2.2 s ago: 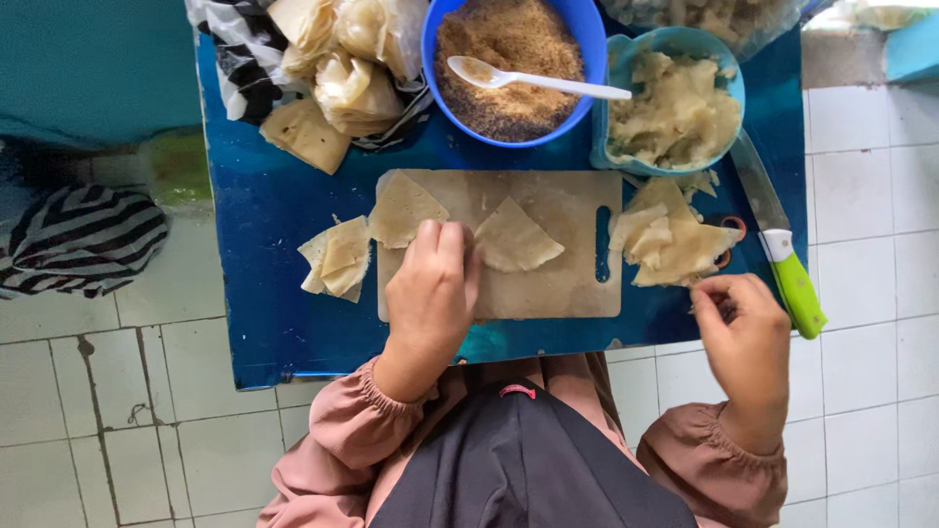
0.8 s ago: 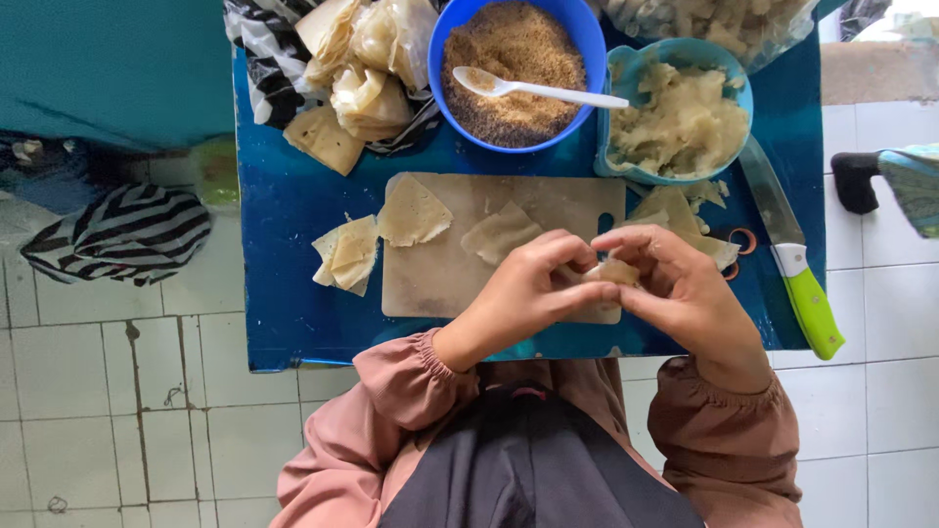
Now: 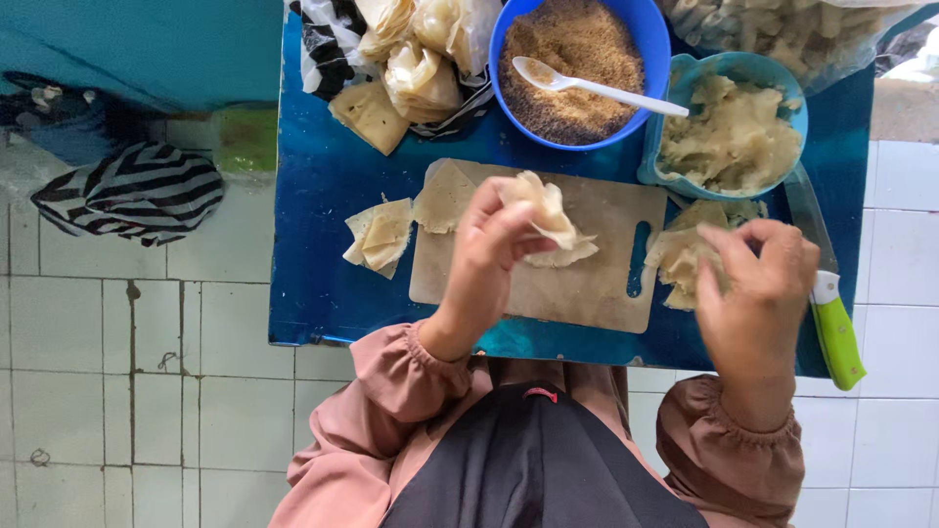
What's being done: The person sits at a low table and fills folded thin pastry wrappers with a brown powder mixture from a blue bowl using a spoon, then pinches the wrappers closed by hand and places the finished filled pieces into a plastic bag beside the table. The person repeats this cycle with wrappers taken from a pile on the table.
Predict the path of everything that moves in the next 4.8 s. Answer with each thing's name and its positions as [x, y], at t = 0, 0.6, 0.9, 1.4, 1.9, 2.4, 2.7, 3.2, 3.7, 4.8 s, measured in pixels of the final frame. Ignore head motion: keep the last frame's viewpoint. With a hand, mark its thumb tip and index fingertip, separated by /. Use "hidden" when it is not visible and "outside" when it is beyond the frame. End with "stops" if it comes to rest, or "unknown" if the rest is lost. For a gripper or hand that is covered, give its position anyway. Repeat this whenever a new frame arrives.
torn pastry scrap: [540, 205] [594, 256] [500, 231] [547, 263] [552, 262] [541, 261] stops
left hand: [524, 211]/[530, 198] [571, 260]/[588, 240] [487, 239]/[502, 217] [549, 275]/[544, 265] [528, 253]/[520, 246] [526, 246]/[501, 225] [529, 243]/[508, 221] [516, 238]/[493, 241] [504, 241]/[488, 242] [504, 247]/[483, 253]
right hand: [704, 263]/[705, 243] [624, 279]/[626, 260] [686, 299]/[677, 300] [638, 250]/[646, 227] [567, 259]/[574, 251] [667, 191]/[679, 167] [653, 185]/[661, 173] [600, 240]/[550, 192] [585, 232]/[529, 189] [671, 216]/[678, 142]

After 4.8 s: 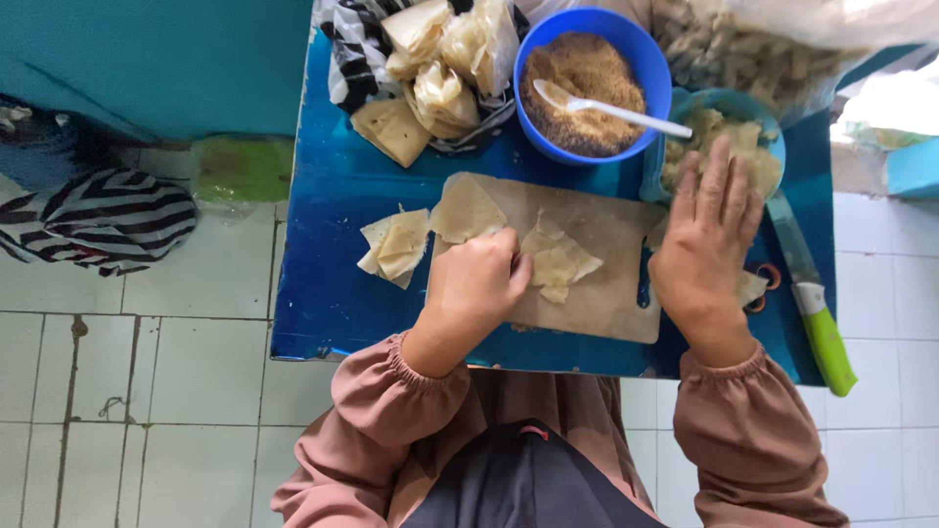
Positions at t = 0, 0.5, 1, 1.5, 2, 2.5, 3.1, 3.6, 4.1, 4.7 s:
white plastic spoon: [607, 109] [599, 110] [614, 83] [632, 75] [651, 218] [579, 286] [611, 63] stops
left hand: [530, 254]/[507, 262] [528, 275]/[511, 270] [526, 276]/[512, 272] [525, 270]/[512, 270] [528, 271]/[515, 270] [537, 273]/[530, 268] [544, 279]/[536, 272] [546, 267]/[532, 263] [540, 257]/[545, 241] [540, 256]/[539, 247]
right hand: [685, 228]/[690, 159] [660, 125]/[693, 92] [629, 69]/[630, 59] [688, 45]/[655, 68] [717, 212]/[685, 218] [599, 353]/[601, 340] [658, 164]/[676, 166] [590, 238]/[593, 235] [586, 260]/[564, 241] [577, 265]/[567, 244]

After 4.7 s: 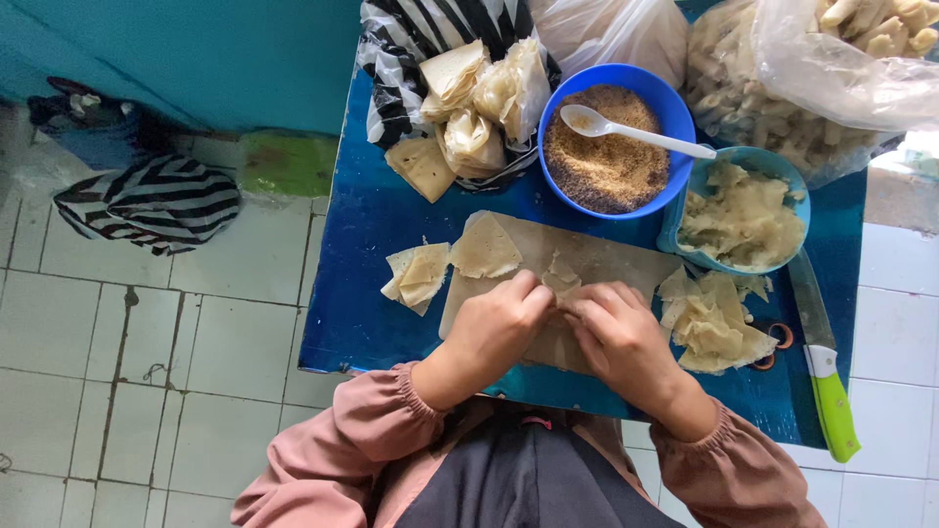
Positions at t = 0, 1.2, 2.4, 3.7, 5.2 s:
triangular pastry wrapper: [560, 290] [561, 287] [563, 270] hidden hidden
left hand: [543, 315]/[543, 308] [544, 297]/[539, 289] [531, 291]/[542, 242] [506, 292]/[510, 247] [632, 317]/[638, 279]
right hand: [576, 327]/[569, 309] [574, 304]/[575, 291] [578, 301]/[567, 265] [836, 262]/[845, 256] [728, 334]/[732, 317]

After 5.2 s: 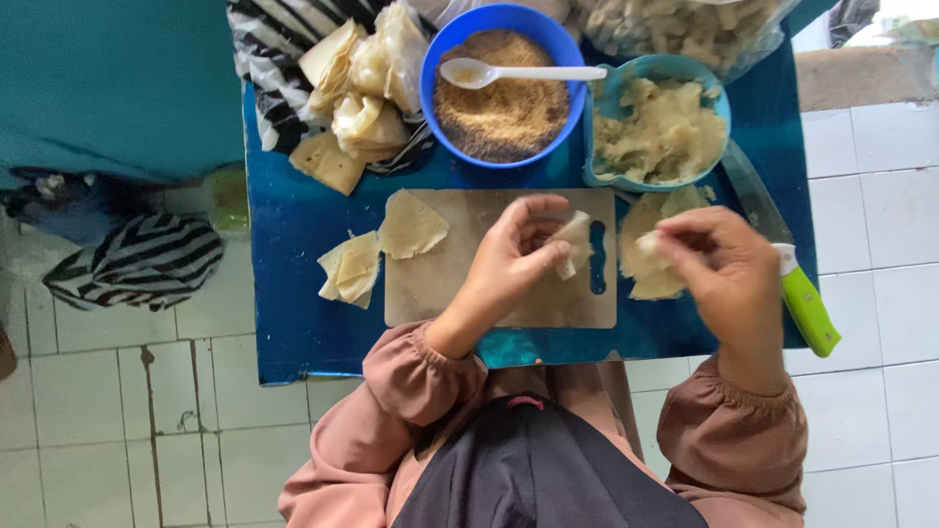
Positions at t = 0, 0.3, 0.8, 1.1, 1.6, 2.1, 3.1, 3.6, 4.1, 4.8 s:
triangular pastry wrapper: [572, 242] [568, 249] [522, 249] [498, 230] [483, 246] stops
torn pastry scrap: hidden hidden hidden hidden hidden [697, 254] [538, 330] [492, 274] [496, 311] [473, 264]
left hand: [565, 246]/[565, 207] [557, 259]/[569, 218] [512, 267]/[511, 235] [473, 238]/[482, 219] [440, 317]/[459, 302] [588, 298]/[599, 257] [544, 343]/[542, 327] [506, 286]/[503, 294] [468, 290]/[471, 290] [460, 263]/[460, 243]
right hand: [663, 239]/[663, 220] [602, 259]/[600, 228] [535, 257]/[533, 226] [532, 241]/[503, 227] [681, 263]/[686, 247] [725, 254]/[708, 244] [646, 241]/[646, 227] [640, 255]/[672, 203] [526, 299]/[515, 287] [501, 256]/[505, 230]

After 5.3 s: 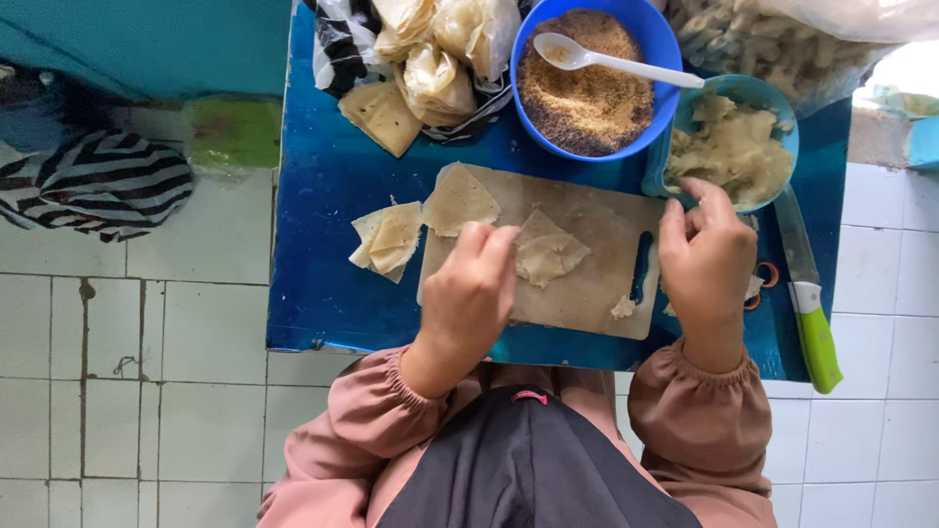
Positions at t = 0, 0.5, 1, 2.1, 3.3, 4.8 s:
white plastic spoon: [613, 63] [613, 63] [613, 63] [613, 63] [670, 73] [632, 80]
left hand: [513, 258]/[516, 234] [525, 255]/[506, 244] [526, 252]/[502, 236] [534, 247]/[525, 229] [527, 254]/[522, 248] [542, 257]/[538, 249]
right hand: [674, 204]/[688, 182] [633, 219]/[640, 193] [579, 251]/[527, 205] [692, 55]/[710, 35] [705, 47]/[686, 55] [661, 87]/[684, 85]

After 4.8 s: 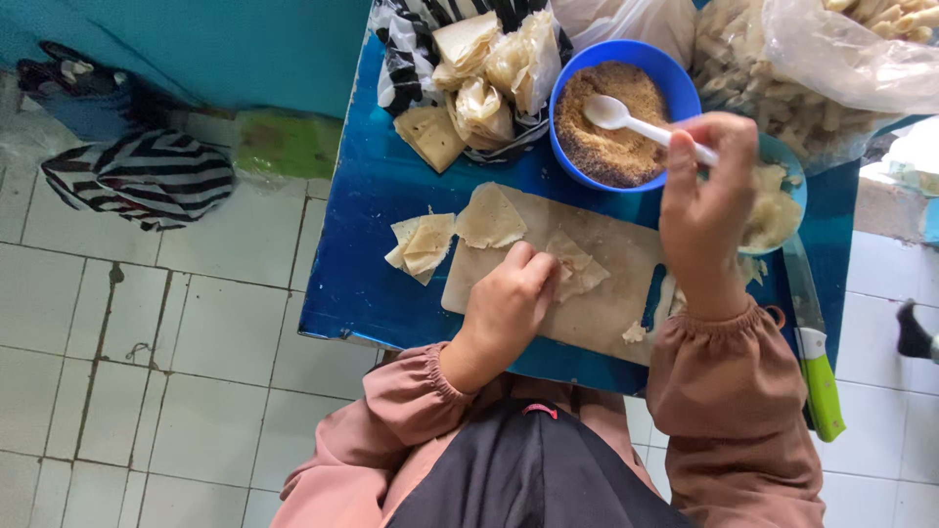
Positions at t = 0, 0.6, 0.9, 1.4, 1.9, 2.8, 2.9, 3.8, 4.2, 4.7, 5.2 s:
white plastic spoon: [651, 131] [624, 140] stops
triangular pastry wrapper: [575, 267] [576, 267] [568, 264] [565, 259] [567, 259] [574, 261] [576, 257] [571, 256] [569, 249] [565, 238] [562, 218]
left hand: [557, 278]/[555, 270] [555, 273]/[546, 260] [552, 274]/[551, 246] [551, 299]/[553, 269] [549, 271]/[549, 265] [537, 274]/[544, 265] [539, 267]/[543, 262] [543, 258]/[545, 246] [543, 251]/[548, 239] [545, 253]/[549, 236] [477, 238]/[471, 193]
right hand: [676, 137]/[696, 137] [604, 264]/[610, 257] [579, 266]/[587, 245] [580, 287]/[569, 264] [575, 265]/[583, 260] [597, 255]/[582, 243] [601, 253]/[589, 238] [577, 269]/[576, 248] [578, 253]/[577, 241] [579, 250]/[572, 228] [577, 233]/[575, 206]

